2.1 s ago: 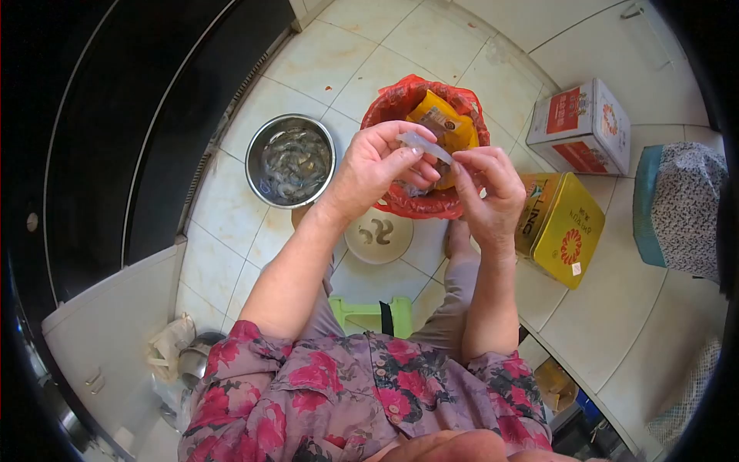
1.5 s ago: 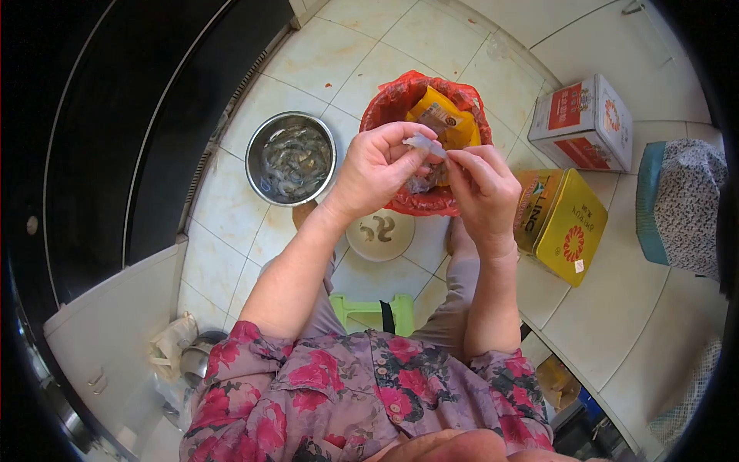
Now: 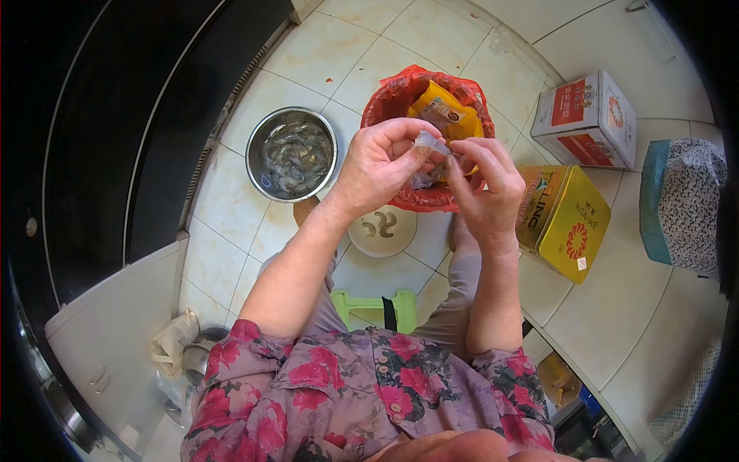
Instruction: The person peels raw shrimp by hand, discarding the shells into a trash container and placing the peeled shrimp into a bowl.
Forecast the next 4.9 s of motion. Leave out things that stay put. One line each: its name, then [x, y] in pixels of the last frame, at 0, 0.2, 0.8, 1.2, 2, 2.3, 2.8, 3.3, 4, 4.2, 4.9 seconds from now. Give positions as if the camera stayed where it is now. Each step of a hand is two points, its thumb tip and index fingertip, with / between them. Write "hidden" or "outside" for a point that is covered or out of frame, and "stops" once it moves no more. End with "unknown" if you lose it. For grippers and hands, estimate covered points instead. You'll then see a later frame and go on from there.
peeled translucent shrimp: [433, 143] [432, 148] [436, 144] [429, 136] [418, 124] [348, 129] [348, 93] outside [225, 105] [270, 133] [252, 83]
left hand: [429, 144]/[439, 135] [431, 149]/[441, 139] [431, 142]/[441, 133] [423, 134]/[435, 122] [406, 120]/[416, 111] [341, 135]/[348, 125] [342, 87]/[353, 85] outside [219, 99]/[229, 107] [276, 130]/[279, 135] [251, 72]/[248, 71]
right hand: [453, 160]/[458, 151] [448, 161]/[451, 153] [465, 159]/[469, 156] [467, 154]/[472, 153] [476, 147]/[480, 131] [501, 172]/[497, 169] [511, 82]/[505, 80] outside [488, 50]/[475, 61] [526, 50]/[514, 57] unknown

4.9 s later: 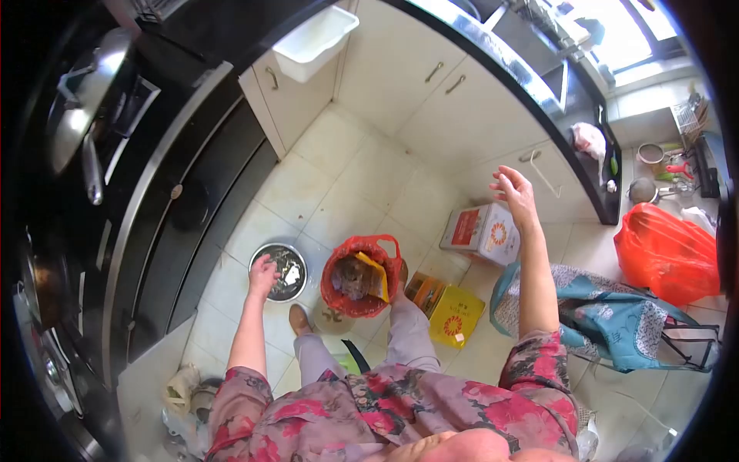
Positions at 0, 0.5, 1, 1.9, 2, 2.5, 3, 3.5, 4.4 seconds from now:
peeled translucent shrimp: [274, 267] [290, 265] hidden hidden hidden hidden hidden hidden hidden
white cabinet door: [468, 121] [467, 124] [483, 188] [494, 186] stops
green plastic colander basket: hidden hidden [427, 101] [427, 101] [427, 101] [427, 104] [427, 108] [426, 111] [363, 205]
left hand: [274, 264]/[268, 255] [288, 259]/[285, 256] [331, 201]/[330, 196] [332, 227]/[331, 225] [338, 218]/[337, 217] [321, 229]/[321, 227] [310, 243]/[310, 243] [305, 249]/[306, 247] [241, 309]/[243, 308]
right hand: [501, 175]/[498, 168] [446, 84]/[447, 83] [468, 210]/[475, 207] [432, 131]/[434, 134] [447, 149]/[447, 152] [427, 119]/[426, 114] [412, 115]/[411, 106] [440, 97]/[447, 97] [403, 205]/[404, 213]

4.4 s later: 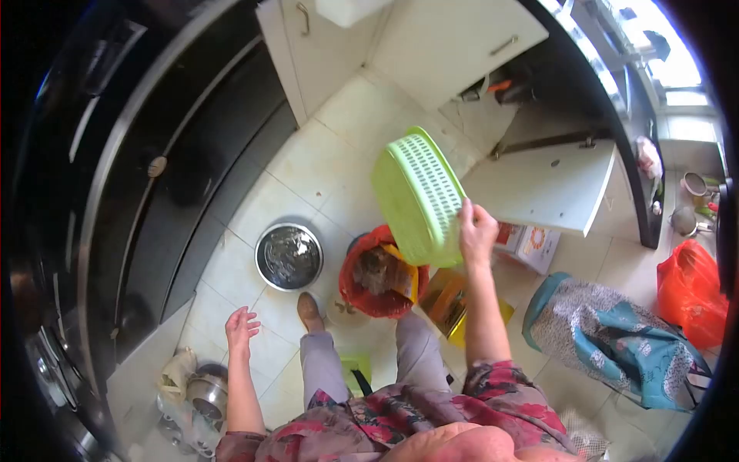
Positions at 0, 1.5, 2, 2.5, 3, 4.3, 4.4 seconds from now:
white cabinet door: [543, 185] [525, 151] [491, 136] stops
left hand: [245, 308]/[247, 305] [557, 224]/[557, 214] [358, 196]/[349, 202] [276, 256]/[274, 257] [298, 237]/[296, 227] [266, 272]/[267, 275] [259, 275]/[262, 274]
right hand: [466, 202]/[463, 211] [451, 439]/[454, 443] [473, 337]/[473, 333] [420, 246]/[421, 242] [401, 202]/[399, 197] [381, 331]/[383, 324] [383, 325]/[385, 318]

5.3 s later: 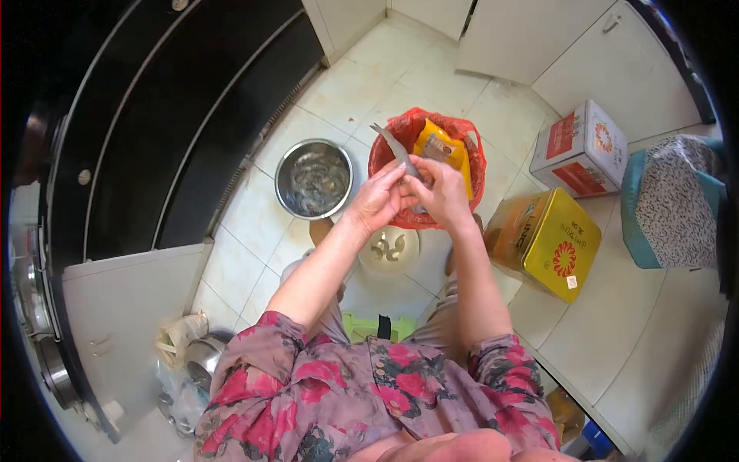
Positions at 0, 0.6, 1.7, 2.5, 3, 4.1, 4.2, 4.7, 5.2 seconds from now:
grey shell-on shrimp: [398, 151] [416, 167] [401, 156] [403, 151] [411, 153] [396, 146] [397, 148] [406, 167] [403, 167]
left hand: [399, 166]/[414, 162] [412, 153]/[418, 157] [408, 148]/[410, 161] [411, 153]/[401, 168] [419, 156]/[408, 171] [417, 149]/[418, 150] [417, 152]/[416, 154] [420, 172]/[417, 168] [422, 172]/[419, 167]
right hand: [411, 177]/[414, 160] [428, 176]/[425, 171] [412, 181]/[418, 163] [406, 189]/[413, 192] [416, 193]/[422, 197] [431, 165]/[433, 161] [431, 164]/[432, 158] [429, 177]/[425, 172] [443, 170]/[442, 164]

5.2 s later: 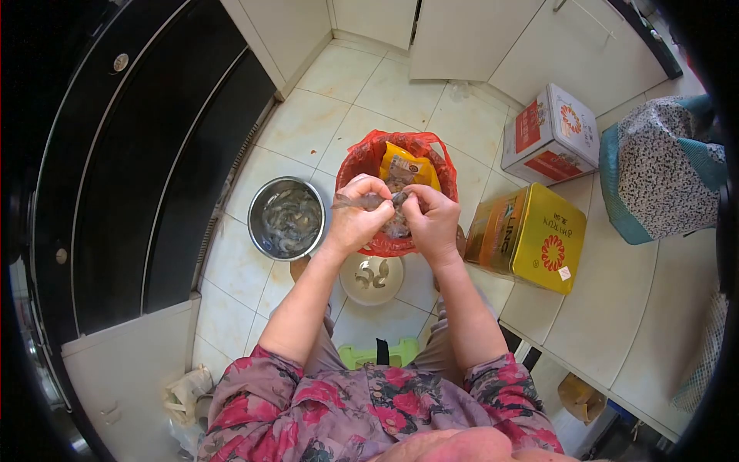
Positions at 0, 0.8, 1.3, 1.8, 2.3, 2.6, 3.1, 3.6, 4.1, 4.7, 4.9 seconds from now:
grey shell-on shrimp: [368, 202] [362, 195] [338, 186] [333, 190] [352, 192] [353, 198] [361, 203] [352, 202] [356, 212] [362, 211] [363, 212]
left hand: [388, 204]/[385, 199] [381, 196]/[382, 189] [355, 184]/[353, 179] [344, 169]/[357, 175] [345, 167]/[358, 183] [344, 166]/[360, 191] [355, 170]/[366, 197] [337, 162]/[351, 188] [332, 164]/[349, 192] [333, 164]/[353, 193] [340, 166]/[357, 196]
right hand: [410, 197]/[408, 191] [402, 198]/[397, 194] [435, 181]/[436, 171] [410, 184]/[410, 172] [375, 210]/[375, 198] [366, 220]/[369, 211] [374, 218]/[373, 213] [371, 217]/[373, 209] [370, 225]/[370, 220] [372, 225]/[371, 225] [373, 226]/[372, 225]

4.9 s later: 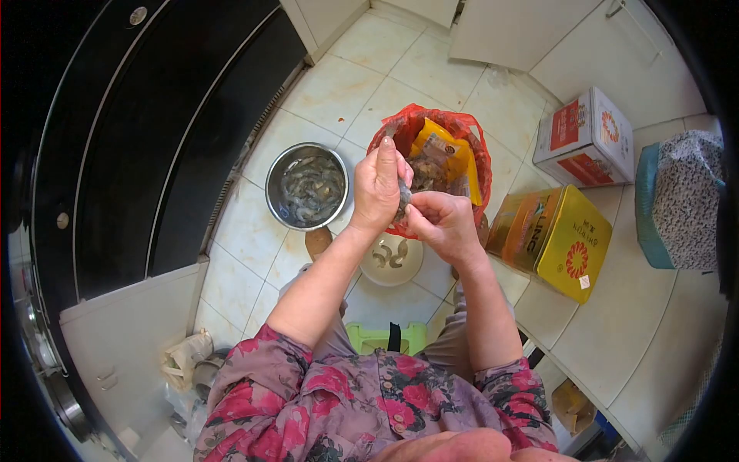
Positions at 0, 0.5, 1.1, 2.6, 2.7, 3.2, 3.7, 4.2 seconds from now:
grey shell-on shrimp: [402, 192] [408, 173] [417, 167] [421, 188] [425, 185] [423, 178] [414, 179] [414, 181]
left hand: [384, 137]/[397, 173] [392, 139]/[416, 168] [413, 175]/[429, 162] [417, 190]/[430, 201] [423, 190]/[433, 198] [426, 186]/[429, 188] [415, 188]/[415, 180] [418, 185]/[417, 175]
right hand: [409, 208]/[408, 207] [420, 199]/[417, 201] [428, 181]/[436, 158] [426, 192]/[426, 182] [429, 187]/[430, 177] [426, 186]/[437, 182] [425, 185]/[429, 164] [423, 190]/[425, 183]

